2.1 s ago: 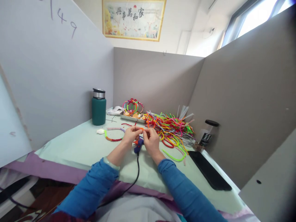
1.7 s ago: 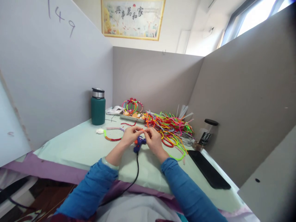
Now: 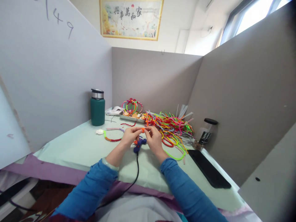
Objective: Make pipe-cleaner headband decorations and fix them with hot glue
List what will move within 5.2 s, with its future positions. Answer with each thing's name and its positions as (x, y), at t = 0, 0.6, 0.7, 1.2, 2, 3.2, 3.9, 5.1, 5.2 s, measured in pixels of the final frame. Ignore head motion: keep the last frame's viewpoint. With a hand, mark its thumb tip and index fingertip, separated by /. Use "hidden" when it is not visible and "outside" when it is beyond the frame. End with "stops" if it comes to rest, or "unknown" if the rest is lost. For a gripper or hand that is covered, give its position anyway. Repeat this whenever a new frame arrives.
blue hot glue gun: (140, 143) (140, 143) (140, 143) (140, 143) (139, 141) (142, 131) (140, 133) stops
small orange pipe-cleaner decoration: (143, 131) (142, 131) (142, 131) (141, 131) (137, 143) (124, 129) stops
left hand: (144, 130)/(145, 130) (143, 130)/(142, 132) (143, 130)/(142, 132) (143, 131)/(142, 134) (137, 142)/(136, 144) (126, 129)/(124, 130) (127, 129)/(125, 130) stops
right hand: (146, 130)/(145, 130) (144, 131)/(144, 133) (144, 132)/(143, 133) (144, 133)/(143, 135) (138, 141)/(141, 143) (138, 138)/(138, 138) (136, 140)/(137, 140) stops

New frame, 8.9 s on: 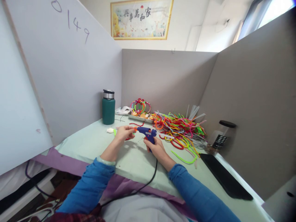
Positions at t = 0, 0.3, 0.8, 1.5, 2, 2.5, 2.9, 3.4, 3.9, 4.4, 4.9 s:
blue hot glue gun: (148, 133) (148, 133) (148, 133) (149, 133) (148, 133) (148, 133) (148, 133) (148, 133) (148, 133) (142, 143) (140, 145)
right hand: (144, 140)/(145, 140) (145, 140)/(145, 141) (145, 139)/(146, 141) (146, 139)/(146, 141) (145, 140)/(145, 141) (145, 140)/(146, 141) (145, 140)/(146, 141) (145, 140)/(146, 141) (145, 139)/(146, 140) (143, 147)/(146, 145) (139, 130)/(138, 131)

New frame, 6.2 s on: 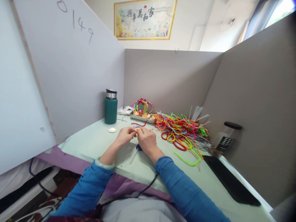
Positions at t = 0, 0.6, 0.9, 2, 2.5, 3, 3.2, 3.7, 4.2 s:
multicolored pipe-cleaner headband: (136, 129) (138, 126) (138, 126) (138, 124) (140, 128) (140, 128) (141, 126) (141, 126) (138, 124)
left hand: (136, 133)/(136, 134) (138, 130)/(136, 130) (139, 129)/(138, 131) (139, 129)/(138, 128) (140, 130)/(139, 127) (139, 131)/(140, 125) (140, 132)/(142, 129) (140, 129)/(139, 132) (138, 126)/(137, 128)
right hand: (139, 133)/(139, 134) (141, 129)/(139, 133) (140, 129)/(139, 133) (140, 129)/(140, 130) (142, 128)/(141, 127) (141, 128)/(140, 130) (141, 128)/(141, 130) (139, 129)/(141, 132) (141, 133)/(144, 135)

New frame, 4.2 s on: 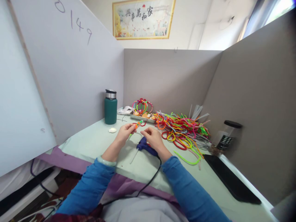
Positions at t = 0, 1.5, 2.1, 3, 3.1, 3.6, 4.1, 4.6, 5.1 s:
blue hot glue gun: (143, 144) (150, 129) (147, 129) stops
multicolored pipe-cleaner headband: (139, 124) (135, 125) (135, 128) (136, 127) (136, 127) (135, 130) stops
small orange pipe-cleaner decoration: (136, 126) (131, 122) stops
left hand: (138, 125)/(138, 128) (133, 121)/(131, 122) (133, 121)/(133, 123) (134, 123)/(135, 122) stops

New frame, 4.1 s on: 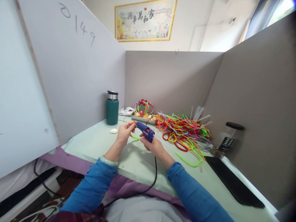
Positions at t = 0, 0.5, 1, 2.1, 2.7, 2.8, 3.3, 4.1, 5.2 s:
blue hot glue gun: (146, 131) (147, 131) (146, 131) (146, 131) (147, 130) (147, 130) (146, 130) (153, 127) (161, 125)
multicolored pipe-cleaner headband: (135, 133) (135, 133) (135, 133) (135, 132) (137, 131) (137, 131) (137, 131) (139, 133) (144, 129)
small orange pipe-cleaner decoration: (135, 123) (134, 123) (133, 123) (134, 123) (134, 122) (134, 122) (135, 123) (135, 123) (140, 127)
right hand: (140, 138)/(140, 137) (141, 138)/(141, 137) (141, 138)/(141, 137) (141, 137)/(141, 137) (141, 137)/(142, 137) (142, 137)/(142, 137) (141, 137)/(141, 137) (145, 135)/(147, 131) (152, 130)/(154, 127)

